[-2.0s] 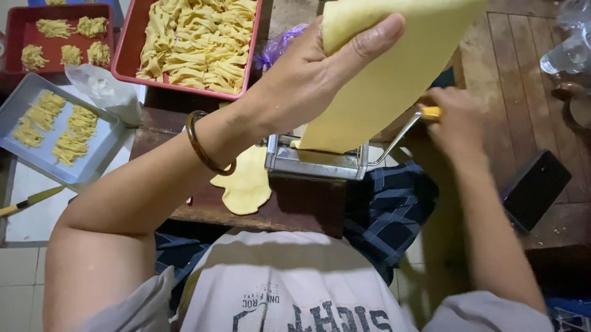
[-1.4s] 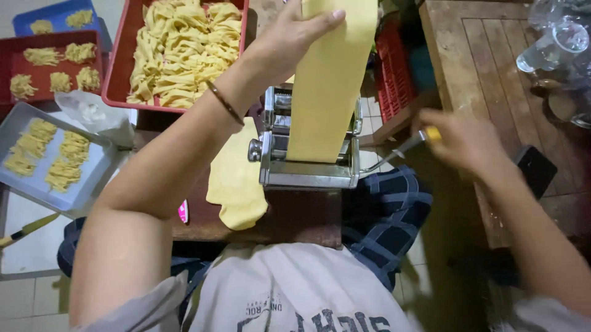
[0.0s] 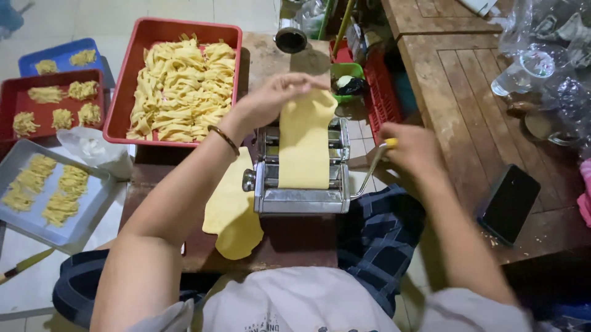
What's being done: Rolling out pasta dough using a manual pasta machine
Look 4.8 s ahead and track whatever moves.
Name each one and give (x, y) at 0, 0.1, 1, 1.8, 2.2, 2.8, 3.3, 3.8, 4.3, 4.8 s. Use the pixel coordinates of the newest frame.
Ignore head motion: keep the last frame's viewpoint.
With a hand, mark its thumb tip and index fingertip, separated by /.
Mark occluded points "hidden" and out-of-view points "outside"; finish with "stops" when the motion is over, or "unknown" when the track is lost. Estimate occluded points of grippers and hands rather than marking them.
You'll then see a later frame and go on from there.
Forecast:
long yellow pasta sheet: (305, 140) (306, 141) (303, 158) (305, 160) (305, 159) (307, 168) (301, 175) (307, 209) (307, 231) (301, 173)
yellow-handled pasta machine crank: (390, 143) (369, 163) (362, 175) (360, 159) (421, 206) (386, 239) (401, 133) (378, 232) (378, 223) (377, 213)
left hand: (310, 86)/(322, 80) (311, 96)/(327, 89) (318, 140)/(330, 132) (324, 149)/(328, 150) (317, 152)/(321, 149) (297, 189)/(305, 181) (286, 203)/(299, 201) (296, 220)/(300, 214) (291, 241)/(290, 217) (264, 270)/(270, 237)
right hand: (387, 154)/(383, 141) (367, 165)/(370, 162) (364, 176)/(358, 169) (356, 157)/(355, 151) (436, 214)/(412, 202) (390, 244)/(375, 227) (397, 136)/(391, 126) (368, 238)/(371, 226) (305, 237)/(306, 231) (355, 101)/(335, 90)

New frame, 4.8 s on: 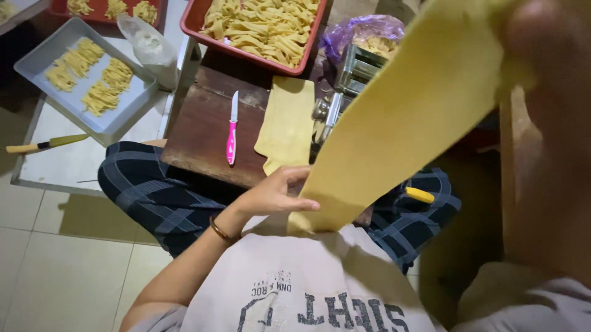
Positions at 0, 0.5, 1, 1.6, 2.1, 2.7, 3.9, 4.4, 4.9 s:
long yellow pasta sheet: (397, 120) (289, 77) (279, 122) (331, 71) stops
purple plastic bag of dough: (362, 37) (362, 37) (362, 37) (364, 48) (373, 53) (370, 55) (358, 63) stops
left hand: (318, 209)/(328, 181) (270, 149)/(277, 142) (270, 147)/(272, 154) (334, 52)/(336, 25) (371, 33)/(374, 25) (376, 20)/(382, 21) (341, 80)/(366, 20) (353, 84)/(355, 11) (355, 63)/(345, 12)

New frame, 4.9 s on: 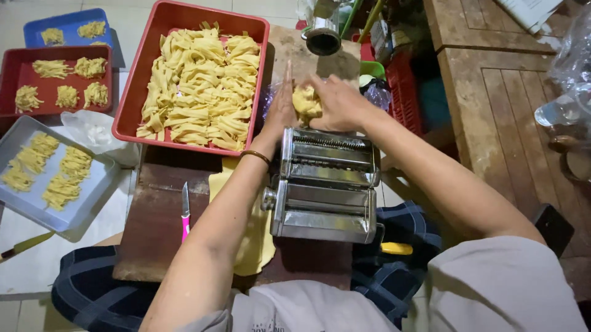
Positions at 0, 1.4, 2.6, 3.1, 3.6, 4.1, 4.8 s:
purple plastic bag of dough: (314, 106) (316, 117) (313, 108) (323, 104) (308, 114) (310, 110) (315, 132)
lump of yellow dough: (307, 100) (307, 101) (330, 98) (372, 58) (315, 107) (316, 110) (357, 176)
left hand: (312, 110)/(289, 65) (301, 109)/(278, 74) (299, 109)/(279, 75) (299, 113)/(278, 76) (307, 113)/(308, 73) (320, 120)/(307, 79) (297, 160)/(286, 129)
right hand: (311, 129)/(306, 89) (316, 121)/(312, 101) (320, 115)/(314, 96) (366, 49)/(364, 27) (322, 129)/(314, 96) (314, 127)/(311, 109) (363, 159)/(345, 156)

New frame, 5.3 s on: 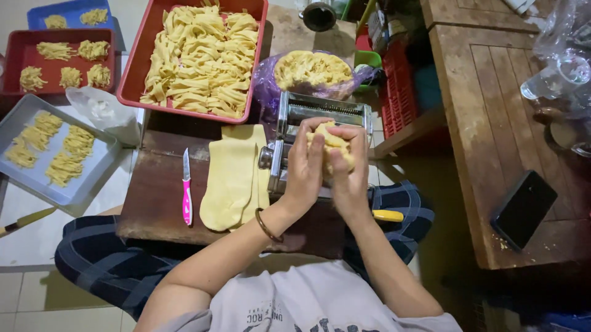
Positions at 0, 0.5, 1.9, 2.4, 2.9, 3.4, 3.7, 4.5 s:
lump of yellow dough: (331, 146) (328, 155) (315, 150) (315, 150) (315, 150) (323, 142) (333, 145) (337, 157)
left hand: (321, 140)/(334, 121) (334, 136)/(335, 147) (285, 105)/(289, 69) (299, 106)/(302, 81) (290, 90)/(290, 68) (328, 133)/(313, 115) (333, 159)/(331, 127) (334, 158)/(334, 139)
right hand: (344, 148)/(332, 131) (339, 147)/(330, 149) (300, 98)/(296, 84) (292, 88)/(301, 90) (326, 53)/(328, 74) (327, 115)/(325, 102) (354, 126)/(331, 129) (364, 129)/(347, 150)

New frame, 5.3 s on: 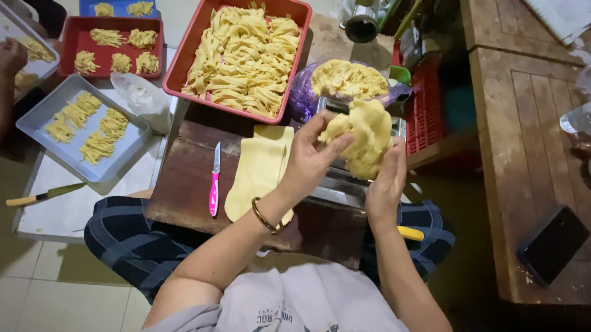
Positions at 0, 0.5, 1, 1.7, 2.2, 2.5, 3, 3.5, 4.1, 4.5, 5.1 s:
yellow-handled pasta machine crank: (410, 233) (410, 233) (410, 233) (410, 233) (410, 233) (410, 233) (410, 233) (401, 219) (448, 148) (412, 260) (390, 209)
lump of yellow dough: (362, 137) (352, 160) (365, 182) (372, 159) (369, 150) (362, 143) (361, 153) (358, 145) (357, 150) (355, 153) (349, 152)
left hand: (355, 139)/(348, 127) (357, 170)/(346, 151) (357, 187)/(360, 175) (370, 160)/(367, 161) (363, 172)/(365, 133) (335, 167)/(355, 123) (336, 178)/(350, 133) (348, 167)/(354, 140) (340, 169)/(351, 152) (353, 177)/(349, 137) (349, 168)/(346, 137)
right hand: (395, 148)/(375, 147) (384, 167)/(371, 157) (385, 158)/(385, 148) (390, 154)/(373, 151) (351, 184)/(371, 144) (350, 176)/(368, 146) (361, 183)/(374, 160) (388, 235)/(393, 204) (447, 153)/(442, 146) (410, 261)/(405, 259) (391, 207)/(391, 209)

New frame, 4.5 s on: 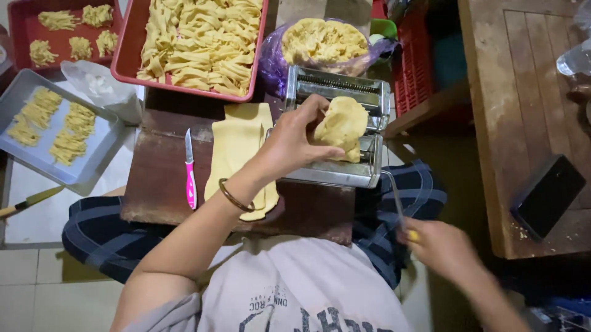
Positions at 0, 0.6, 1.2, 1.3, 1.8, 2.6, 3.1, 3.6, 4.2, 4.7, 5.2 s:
yellow-handled pasta machine crank: (411, 235) (387, 183) (414, 113) (390, 138) (466, 190) (457, 199) (387, 189) (464, 123) (465, 203) (388, 197) (415, 131)
lump of yellow dough: (342, 128) (336, 128) (342, 128) (340, 126) (344, 132) (341, 138) (347, 145) (346, 147) (336, 150) (333, 155) (333, 155)
left hand: (339, 157)/(330, 113) (334, 147)/(326, 114) (339, 148)/(340, 99) (336, 148)/(341, 101) (342, 150)/(343, 111) (337, 131)/(337, 127) (346, 157)/(352, 137) (347, 156)/(344, 144) (316, 157)/(325, 144) (306, 205)/(300, 174) (316, 174)/(325, 181)
right hand: (410, 235)/(404, 233) (388, 180)/(388, 181) (406, 118)/(406, 114) (389, 143)/(386, 141) (470, 195)/(454, 182) (455, 211)/(443, 190) (386, 190)/(386, 187) (456, 130)/(450, 121) (464, 209)/(449, 195) (390, 202)/(394, 205) (419, 129)/(415, 124)

